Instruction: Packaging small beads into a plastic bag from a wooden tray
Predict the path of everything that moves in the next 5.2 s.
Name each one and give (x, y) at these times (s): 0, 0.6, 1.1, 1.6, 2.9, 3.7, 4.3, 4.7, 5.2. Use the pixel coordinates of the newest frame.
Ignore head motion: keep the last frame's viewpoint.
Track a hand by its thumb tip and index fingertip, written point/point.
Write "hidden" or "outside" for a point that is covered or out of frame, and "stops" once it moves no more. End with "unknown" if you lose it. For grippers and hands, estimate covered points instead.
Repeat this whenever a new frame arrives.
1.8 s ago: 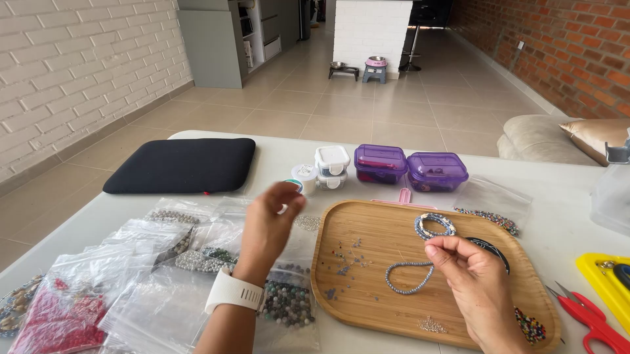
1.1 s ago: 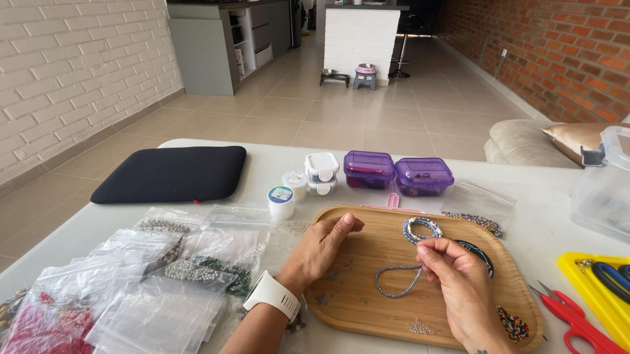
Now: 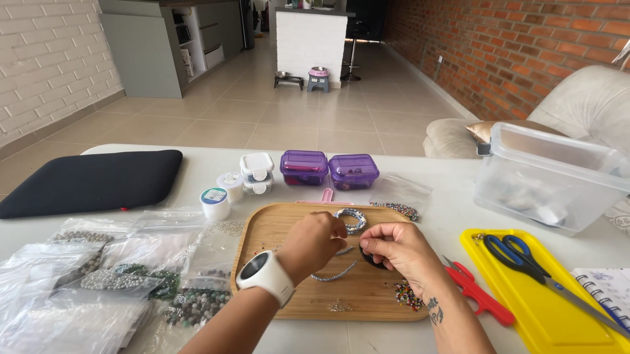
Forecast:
gray-blue beaded bracelet: (335, 270) (348, 273) (352, 272) (354, 260) (336, 268) (336, 277) (333, 275) (316, 276) (332, 281)
left hand: (343, 243)/(342, 238) (349, 240)/(354, 239) (366, 222)/(365, 219) (328, 218)/(346, 217) (326, 261)/(327, 257) (325, 259)/(324, 259) (323, 257)/(328, 248) (313, 255)/(322, 259) (314, 255)/(311, 262)
right hand: (362, 244)/(361, 244) (370, 247)/(367, 246) (371, 248)/(367, 248) (365, 237)/(365, 239) (334, 256)/(326, 251) (338, 252)/(336, 254) (347, 257)/(345, 259) (325, 265)/(325, 270) (326, 253)/(322, 253)

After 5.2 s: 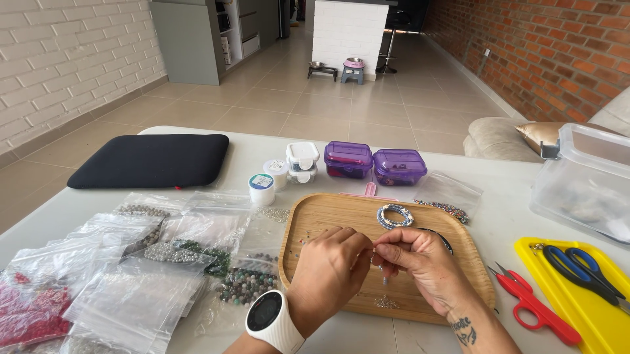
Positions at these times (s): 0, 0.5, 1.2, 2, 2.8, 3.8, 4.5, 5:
gray-blue beaded bracelet: (384, 277) (384, 280) (364, 265) (389, 247) (378, 248) (378, 268) (373, 267) (373, 265)
left hand: (367, 249)/(364, 256) (374, 259)/(376, 264) (369, 243)/(375, 251) (389, 220)/(386, 220) (361, 229)/(362, 232) (376, 234)/(374, 237) (377, 238)/(379, 246) (375, 237)/(371, 245)
right hand: (378, 249)/(373, 248) (381, 252)/(379, 248) (375, 242)/(374, 243) (404, 227)/(402, 218) (399, 227)/(391, 220) (379, 250)/(376, 243) (384, 240)/(382, 236) (381, 245)/(396, 234)

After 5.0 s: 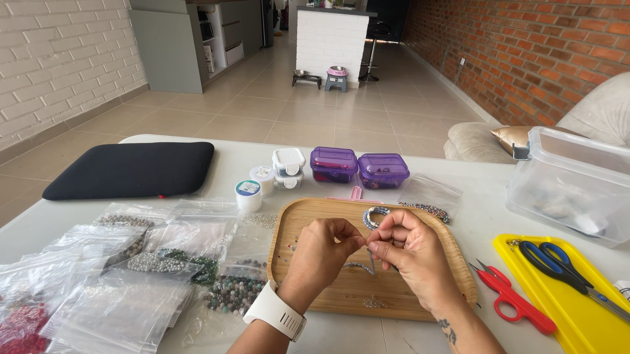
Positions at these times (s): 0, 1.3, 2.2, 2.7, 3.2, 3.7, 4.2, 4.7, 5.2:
gray-blue beaded bracelet: (362, 265) (356, 260) (352, 248) (360, 253) (362, 252) (368, 258) (369, 263) (370, 269) (371, 272)
red thread snips: (510, 296) (510, 296) (510, 296) (510, 296) (493, 286) (447, 273) (398, 260) stops
left hand: (363, 238)/(360, 246) (366, 237)/(355, 247) (347, 228)/(340, 238) (355, 228)/(355, 235) (346, 225)/(345, 233) (352, 232)/(349, 239) (356, 233)/(354, 243) (359, 239)/(356, 246) (364, 240)/(360, 246)
right hand: (370, 245)/(383, 234) (369, 236)/(362, 242) (382, 231)/(380, 237) (400, 226)/(397, 214) (485, 291)/(486, 266) (433, 288)/(434, 254) (390, 269)/(391, 253) (391, 271)/(392, 256) (393, 273)/(393, 257)

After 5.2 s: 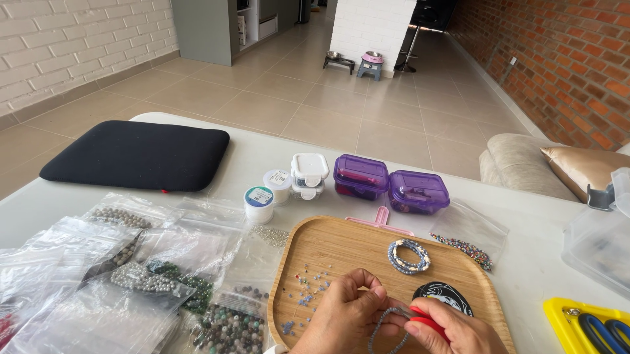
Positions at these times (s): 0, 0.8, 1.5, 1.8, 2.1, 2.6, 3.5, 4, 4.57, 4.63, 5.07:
gray-blue beaded bracelet: (389, 330) (395, 336) (396, 334) (397, 334) (399, 334) (398, 336) outside (443, 265) (405, 247) (407, 248) (401, 249)
red thread snips: (424, 321) (430, 321) (421, 321) (422, 321) (429, 320) (417, 321) outside hidden hidden hidden hidden
left hand: (385, 287)/(380, 294) (395, 297)/(389, 304) (391, 298)/(389, 307) (391, 299)/(389, 305) (392, 299)/(390, 306) (395, 302)/(392, 313) (444, 345)/(477, 290) (453, 230)/(486, 232) (407, 225)/(424, 228) (407, 228)/(425, 230) (402, 245)/(417, 234)
right hand: (413, 327)/(415, 303) (412, 329)/(428, 335) (404, 330)/(411, 332) (406, 330)/(413, 333) (413, 328)/(426, 336) (402, 329)/(415, 338) outside/(527, 338) (456, 313)/(454, 293) (463, 309)/(457, 293) (458, 312)/(454, 292) (453, 321)/(448, 300)

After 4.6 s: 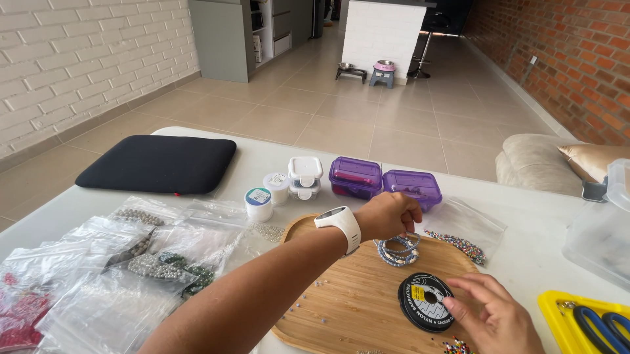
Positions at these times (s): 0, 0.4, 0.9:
left hand: (399, 223)/(417, 225) (396, 240)/(411, 229) (417, 255)/(420, 234)

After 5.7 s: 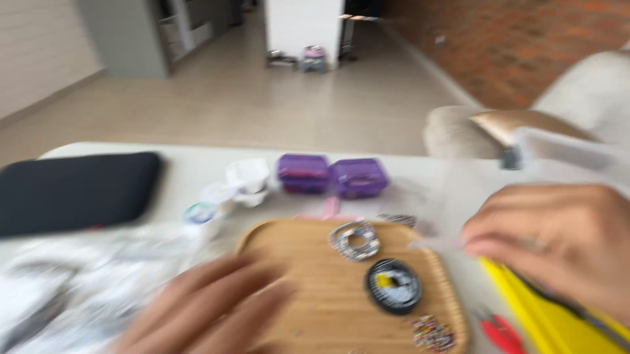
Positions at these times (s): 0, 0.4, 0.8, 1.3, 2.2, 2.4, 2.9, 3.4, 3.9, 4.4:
small clear plastic bag: (453, 202) (252, 302) (226, 236) (136, 258) (158, 320) (176, 319) (180, 339) outside (173, 350) (193, 352)
pinch of small blue beads: hidden outside outside outside outside outside outside outside outside (211, 338)
left hand: (308, 333)/(310, 270) (227, 294)/(212, 300) (229, 299)/(172, 306) (167, 270)/(125, 265) outside/(186, 234) outside/(201, 245) outside/(191, 256) outside/(168, 284) outside/(176, 281) outside/(194, 277)
right hand: (474, 244)/(471, 241) (258, 289)/(268, 254) (212, 298)/(228, 289) (166, 276)/(183, 280) (199, 348)/(123, 334) (189, 325)/(172, 341) (187, 352)/(154, 320) outside outside (214, 340)/(221, 339)

